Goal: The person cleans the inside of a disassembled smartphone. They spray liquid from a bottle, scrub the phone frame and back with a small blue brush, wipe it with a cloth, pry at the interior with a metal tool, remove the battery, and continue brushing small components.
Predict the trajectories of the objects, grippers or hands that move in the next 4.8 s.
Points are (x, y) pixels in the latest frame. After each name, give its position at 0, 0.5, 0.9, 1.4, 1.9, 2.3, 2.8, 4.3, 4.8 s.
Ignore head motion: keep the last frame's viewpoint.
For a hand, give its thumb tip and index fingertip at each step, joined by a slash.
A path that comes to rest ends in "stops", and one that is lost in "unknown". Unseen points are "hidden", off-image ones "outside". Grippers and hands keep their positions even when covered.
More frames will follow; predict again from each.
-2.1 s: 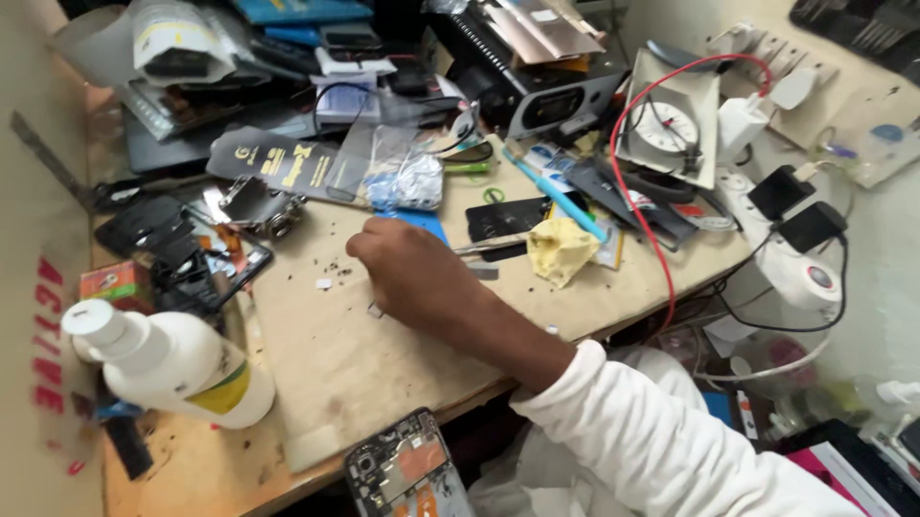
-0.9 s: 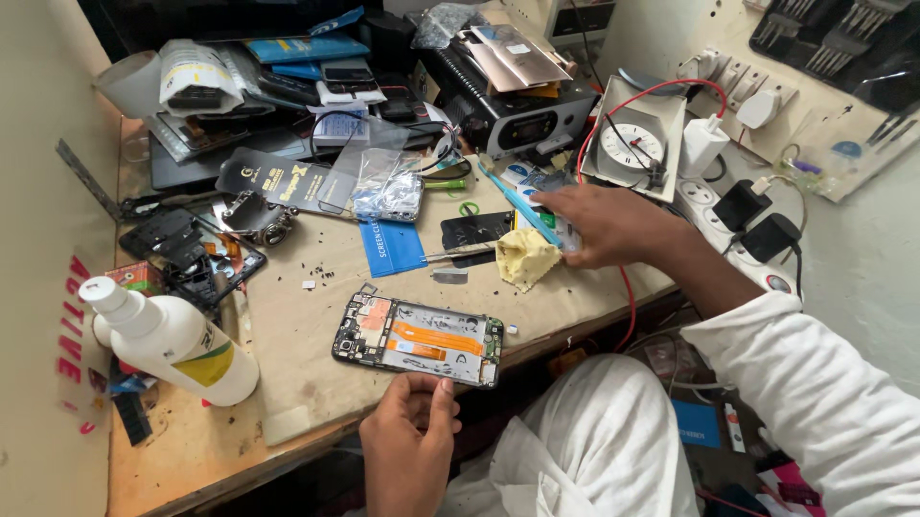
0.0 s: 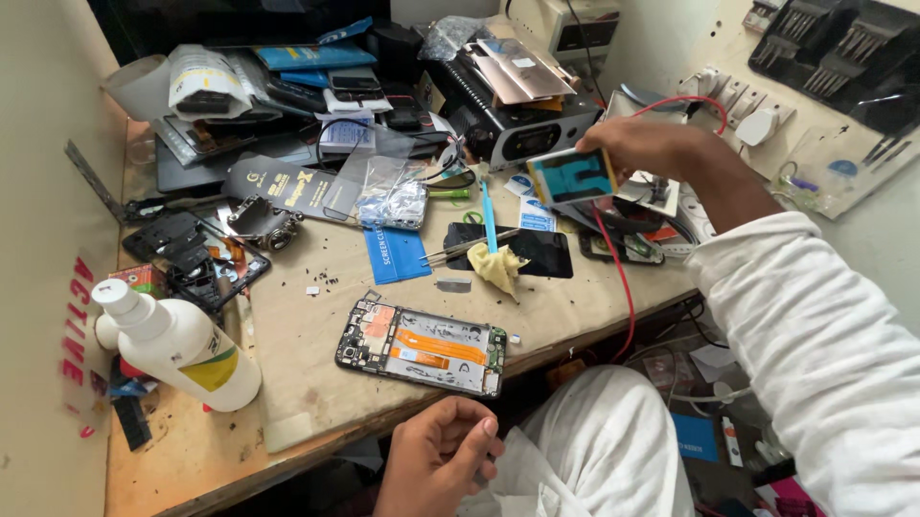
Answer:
white battery with yellow edges: (572, 177) (512, 287) (475, 346) (479, 364) (472, 373) (483, 354) (558, 306) (446, 339) (443, 339)
blue adhesive backing film: (575, 177) (513, 288) (483, 347) (484, 368) (472, 384) (476, 360) hidden hidden hidden
left hand: (488, 424)/(491, 431) (484, 338)/(450, 300) (510, 369)/(460, 305) (471, 364)/(456, 351) (447, 364)/(437, 345) (483, 373)/(475, 350) outside (387, 394)/(373, 374) (403, 385)/(369, 342)
right hand: (584, 140)/(581, 165) (572, 293)/(497, 284) (546, 367)/(496, 308) (536, 383)/(478, 331) (516, 385)/(478, 340) (534, 345)/(481, 338) (607, 303)/(545, 281) (448, 376)/(452, 329) (439, 378)/(442, 328)

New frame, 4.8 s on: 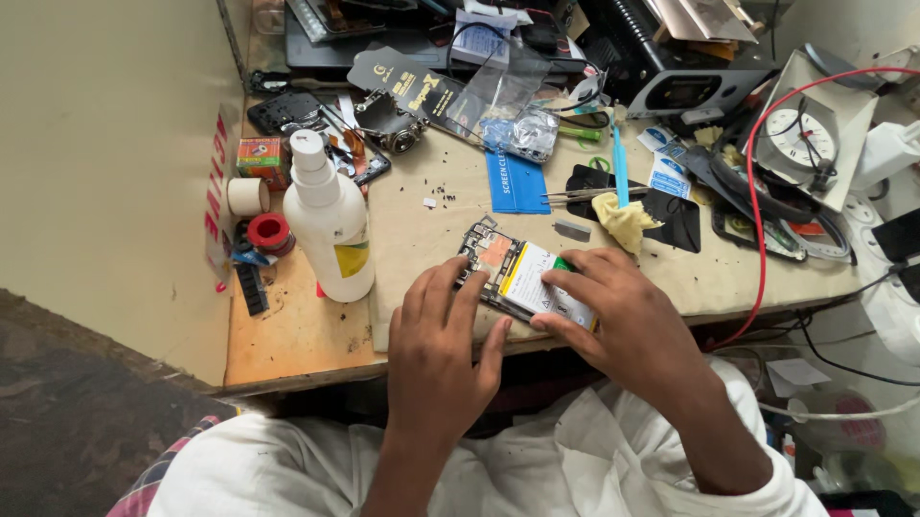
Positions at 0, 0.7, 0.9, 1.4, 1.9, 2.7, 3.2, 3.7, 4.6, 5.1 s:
disassembled smartphone body: (526, 280) (526, 278) (540, 284) (544, 289) (543, 320) (583, 418) (577, 446) (567, 453) (567, 451) (577, 451)
white battery with yellow edges: (549, 287) (548, 291) (551, 297) (540, 300) (537, 323) (572, 448) (569, 484) (561, 493) (556, 503) (556, 512)
left hand: (502, 324)/(481, 272) (502, 321)/(467, 266) (499, 322)/(466, 268) (494, 323)/(463, 270) (536, 358)/(547, 367) (547, 480)/(542, 465) (548, 475)/(545, 448) (551, 440)/(549, 415) (541, 452)/(533, 413) (542, 462)/(529, 420)
right hand: (538, 326)/(549, 276) (541, 330)/(547, 281) (577, 336)/(595, 266) (560, 362)/(569, 308) (559, 393)/(575, 338) (620, 406)/(584, 357) (605, 456)/(585, 392) (588, 444)/(560, 377) (591, 455)/(562, 390) (581, 461)/(556, 421)

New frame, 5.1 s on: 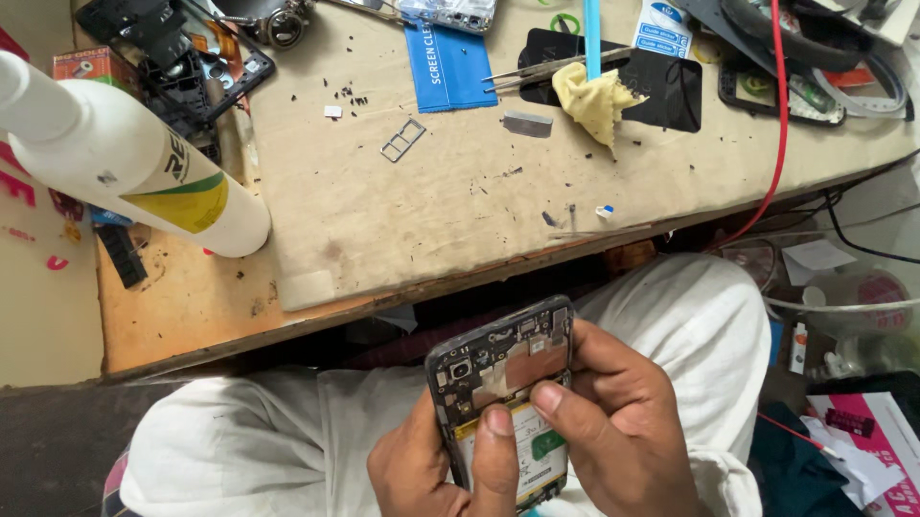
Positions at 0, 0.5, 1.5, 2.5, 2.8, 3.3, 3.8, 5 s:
disassembled smartphone body: (509, 414) (507, 409) (496, 405) (503, 392) (501, 394) (522, 423) (506, 449) (503, 429)
white battery with yellow edges: (517, 454) (516, 445) (507, 436) (513, 426) (511, 425) (534, 439) hidden hidden
left hand: (497, 406)/(483, 359) (494, 404)/(490, 359) (480, 382)/(493, 352) (485, 362)/(500, 346) (483, 359)/(496, 343) (426, 384)/(451, 284) (429, 409)/(448, 378) (439, 389)/(472, 367)
right hand: (547, 396)/(520, 353) (547, 388)/(522, 350) (539, 368)/(509, 339) (527, 347)/(510, 332) (536, 345)/(509, 320) (549, 384)/(537, 426) (531, 429)/(491, 474) (534, 434)/(484, 479)

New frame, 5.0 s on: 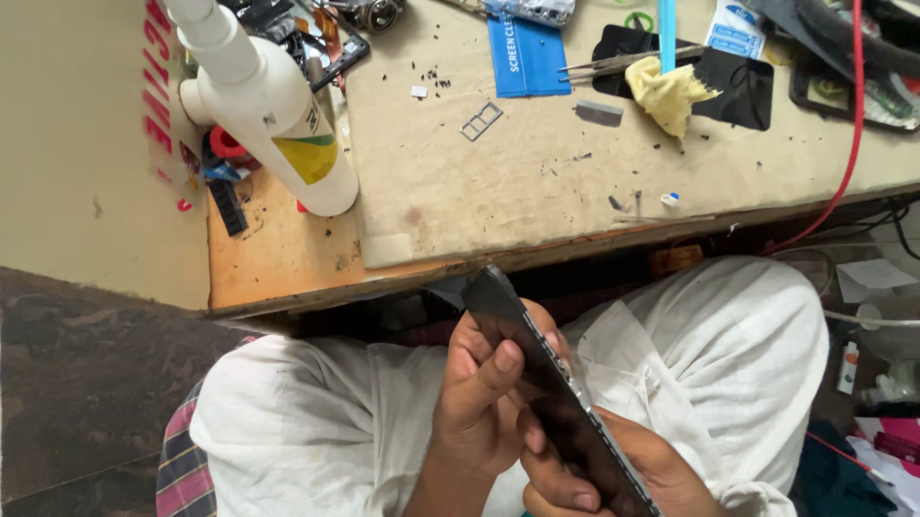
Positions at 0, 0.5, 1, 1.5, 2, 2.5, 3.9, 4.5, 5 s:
disassembled smartphone body: (561, 399) (529, 402) (546, 357) (616, 274) (601, 285) (598, 290) (583, 197) (489, 170) (494, 177)
white battery with yellow edges: hidden (568, 423) (585, 374) (646, 291) (624, 290) (617, 292) (609, 206) (518, 158) (523, 164)
left hand: (506, 352)/(534, 338) (504, 395)/(498, 360) (512, 324)/(504, 310) (548, 300)/(529, 158) (559, 247)/(555, 203) (548, 249)/(544, 209) (538, 232)/(502, 114) (526, 219)/(375, 115) (529, 229)/(382, 109)
right hand: (588, 410)/(537, 447) (573, 396)/(557, 435) (590, 345)/(555, 369) (652, 248)/(602, 256) (619, 264)/(593, 268) (608, 262)/(592, 276) (601, 166)/(574, 189) (698, 185)/(694, 151) (668, 211)/(666, 195)

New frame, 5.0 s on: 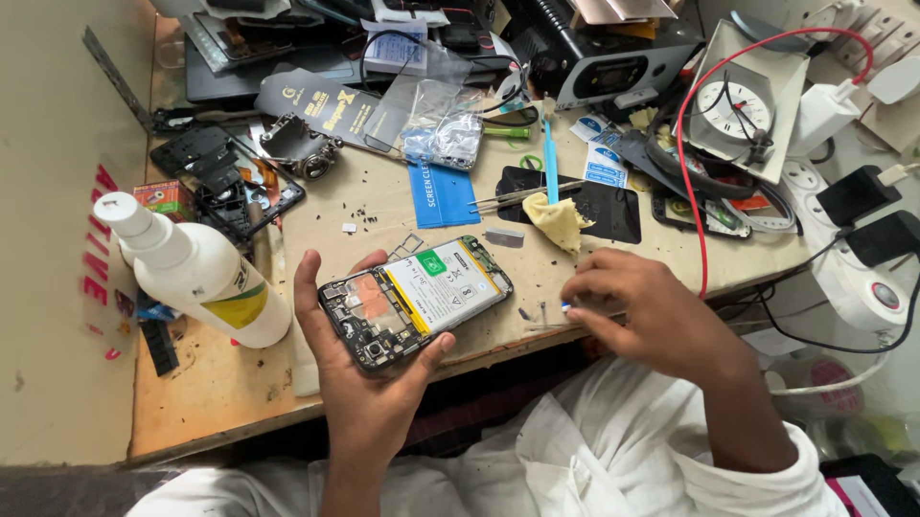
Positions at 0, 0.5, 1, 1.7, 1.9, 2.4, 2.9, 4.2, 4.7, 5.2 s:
disassembled smartphone body: (415, 302) (425, 307) (429, 306) (436, 308) (436, 311) (442, 311) (473, 283) (463, 283) stops
white battery with yellow edges: (440, 289) (449, 292) (451, 293) (456, 295) (456, 297) (465, 298) (484, 278) stops
tiny white and blue piece: (566, 307) (573, 293) (525, 251) (454, 188) stops
metal tweezers: (523, 197) (523, 197) (523, 197) (523, 197) (514, 198) (571, 185) (528, 192) (578, 182) hidden hidden
left hand: (451, 344)/(313, 251) (456, 349)/(327, 250) (458, 349)/(335, 248) (467, 352)/(345, 254) (465, 357)/(351, 257) (463, 359)/(365, 258) (466, 328)/(373, 214) (375, 275)/(363, 268) (360, 274)/(366, 272) (370, 274)/(374, 271)
right hand: (574, 314)/(571, 300) (596, 292)/(594, 282) (563, 261)/(559, 248) (502, 180)/(492, 166) (533, 211)/(525, 183) (556, 193)/(555, 176) (524, 209)/(513, 191) (568, 188)/(567, 177) (557, 186)/(558, 175) (566, 186)/(567, 183)

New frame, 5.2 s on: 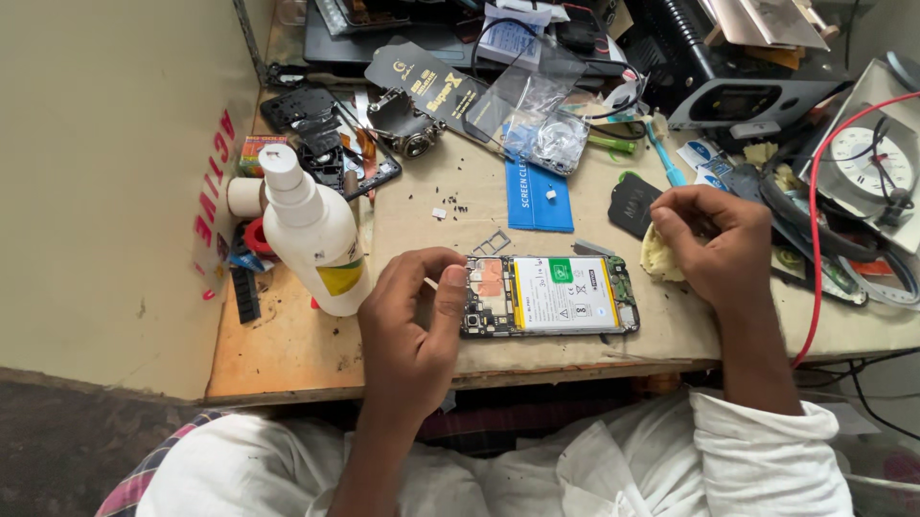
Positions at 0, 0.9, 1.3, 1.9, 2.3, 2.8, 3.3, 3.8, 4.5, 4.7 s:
crumpled yellow cloth: (661, 256) (661, 256) (661, 256) (661, 256) (705, 262) hidden hidden hidden hidden hidden
clear plastic bag: (533, 118) (533, 118) (533, 118) (533, 118) (533, 118) (533, 118) (620, 118) (706, 107) (690, 114) (690, 114)
phone back frame with grey plate: (540, 142) (540, 142) (540, 142) (540, 142) (540, 142) (540, 142) (540, 142) (540, 142) (560, 160) (557, 147)
rose-gold phone back cover: (765, 22) (765, 22) (765, 22) outside (767, 0) stops
left hand: (455, 269)/(457, 265) (479, 349)/(452, 268) (480, 346)/(456, 272) (477, 338)/(453, 270) (477, 330)/(455, 264) (473, 326)/(456, 266) (479, 326)/(463, 270) (479, 328)/(468, 282) (479, 325)/(469, 283) (481, 320)/(475, 280)
right hand: (662, 212)/(663, 209) (757, 93)/(766, 83) (746, 141)/(752, 101) (765, 44)/(734, 16) (704, 256)/(697, 239) (629, 182)/(616, 111) (679, 107)/(673, 90) (811, 76)/(796, 69) (626, 210)/(630, 193) (648, 166)/(652, 154)

